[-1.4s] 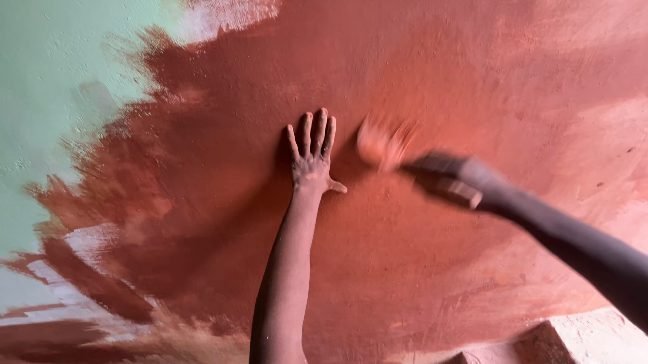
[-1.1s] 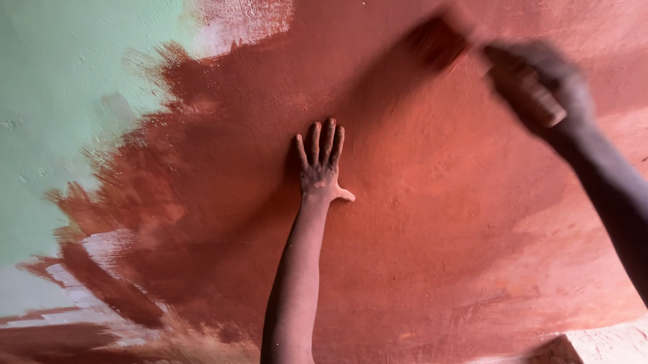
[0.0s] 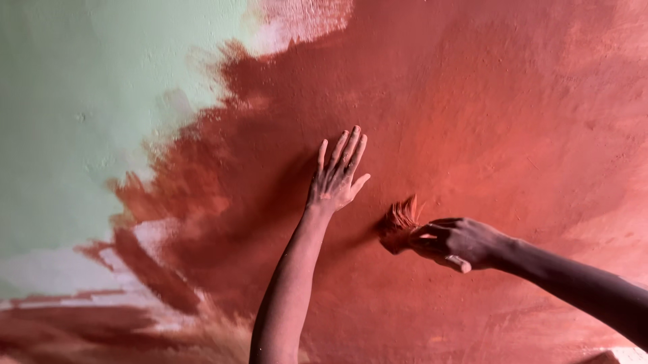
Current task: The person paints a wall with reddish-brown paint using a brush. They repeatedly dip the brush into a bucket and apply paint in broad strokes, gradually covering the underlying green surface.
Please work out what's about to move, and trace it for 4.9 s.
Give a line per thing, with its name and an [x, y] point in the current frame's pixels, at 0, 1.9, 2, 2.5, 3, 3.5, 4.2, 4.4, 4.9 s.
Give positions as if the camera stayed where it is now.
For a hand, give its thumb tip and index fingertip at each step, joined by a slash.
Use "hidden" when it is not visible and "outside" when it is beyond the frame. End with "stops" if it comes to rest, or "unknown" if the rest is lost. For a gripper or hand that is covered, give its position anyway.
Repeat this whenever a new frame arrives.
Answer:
paintbrush: [423, 241] [410, 219] [406, 238] [405, 175] [393, 186] [372, 179] [361, 186] [349, 144] [365, 232]
left hand: [367, 178]/[361, 139] [357, 191]/[349, 172] [363, 204]/[359, 198] [423, 213]/[400, 175] [396, 213]/[402, 197] [365, 178]/[377, 176] [350, 191]/[370, 189] [345, 162]/[364, 152] [355, 246]/[375, 242]
right hand: [429, 239]/[412, 222] [415, 239]/[394, 221] [409, 255]/[393, 239] [398, 195]/[397, 161] [429, 180]/[440, 125] [426, 168]/[450, 121] stops

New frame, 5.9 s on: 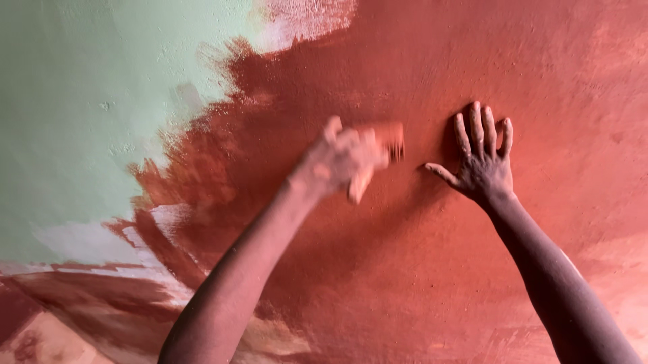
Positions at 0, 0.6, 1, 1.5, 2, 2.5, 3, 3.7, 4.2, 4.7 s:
paintbrush: [370, 157] [393, 218] [405, 95] [397, 175] [422, 119] [406, 157] [399, 210] [361, 139] [386, 241] [432, 258]
left hand: [376, 157]/[396, 149] [379, 223]/[407, 225] [398, 116]/[419, 110] [402, 182]/[414, 183] [415, 135]/[429, 135] [403, 155]/[423, 156] [392, 219]/[407, 220] [363, 163]/[371, 158] [380, 260]/[392, 251] [447, 285]/[437, 258]
right hand: [427, 168]/[460, 116] [427, 174]/[459, 122] [428, 175]/[460, 122] [446, 203]/[458, 125] [447, 201]/[459, 123] [446, 201]/[459, 123] [448, 198]/[460, 122] [445, 198]/[460, 120] [434, 299]/[452, 263] [442, 270]/[435, 266]

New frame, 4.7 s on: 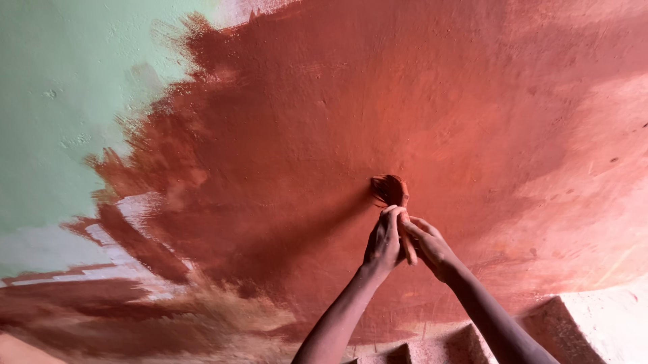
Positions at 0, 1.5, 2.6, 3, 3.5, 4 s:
paintbrush: [399, 212] [400, 225] [545, 153] [443, 201] [403, 235] [469, 321]
left hand: [414, 233]/[403, 211] [369, 212]/[375, 156] [371, 212]/[377, 153] [370, 212]/[377, 154] [364, 192]/[378, 152] [396, 254]/[385, 219]
right hand: [409, 220]/[402, 221] [404, 246]/[414, 213] [512, 173]/[541, 159] [453, 212]/[450, 202] [419, 245]/[416, 229] [470, 334]/[469, 334]

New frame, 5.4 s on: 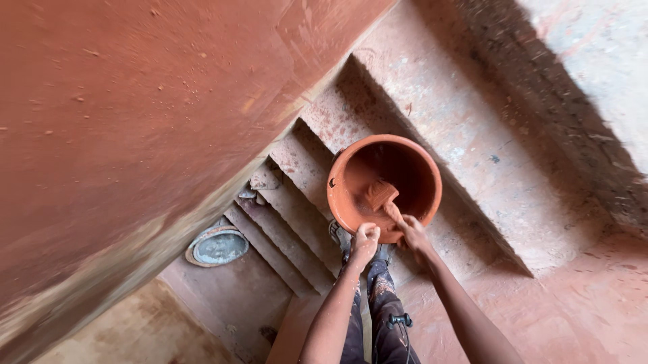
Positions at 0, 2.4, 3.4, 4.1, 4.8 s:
paintbrush: [391, 207] [417, 58] hidden hidden hidden
left hand: [379, 229]/[375, 226] [281, 119]/[367, 141] unknown
right hand: [398, 218]/[395, 219] outside unknown

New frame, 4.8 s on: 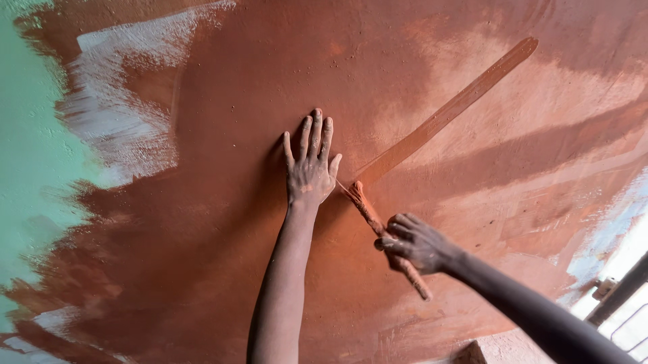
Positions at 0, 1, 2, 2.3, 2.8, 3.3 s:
paintbrush: [383, 235] [413, 186] [530, 67] [546, 54] [374, 241] [427, 119]
right hand: [389, 257]/[379, 243] [416, 199]/[410, 206] [526, 82]/[521, 80] [534, 73]/[534, 66] [382, 258]/[362, 251] [444, 133]/[435, 119]

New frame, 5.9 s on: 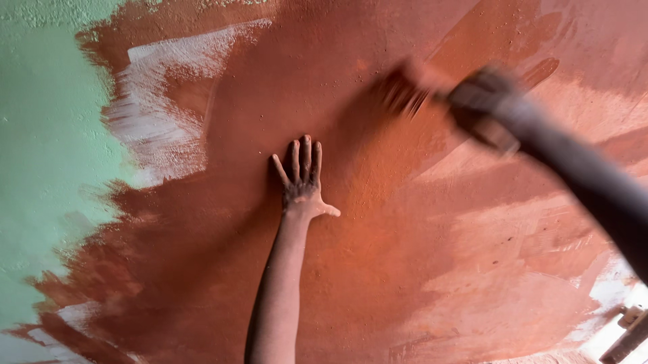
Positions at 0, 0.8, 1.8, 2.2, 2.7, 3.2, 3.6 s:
paintbrush: [440, 99] [398, 266] [541, 197] [638, 188] [627, 201] [632, 196] outside
left hand: [337, 217]/[314, 145] [341, 214]/[328, 143] [435, 173]/[439, 141] [509, 153]/[528, 127] [542, 158]/[568, 122] [548, 164]/[568, 124] [547, 173]/[569, 142]
right hand: [450, 100]/[456, 122] [409, 276]/[382, 272] [548, 213]/[538, 210] [636, 195]/[633, 195] [646, 214]/[628, 208] [646, 212]/[638, 197] outside

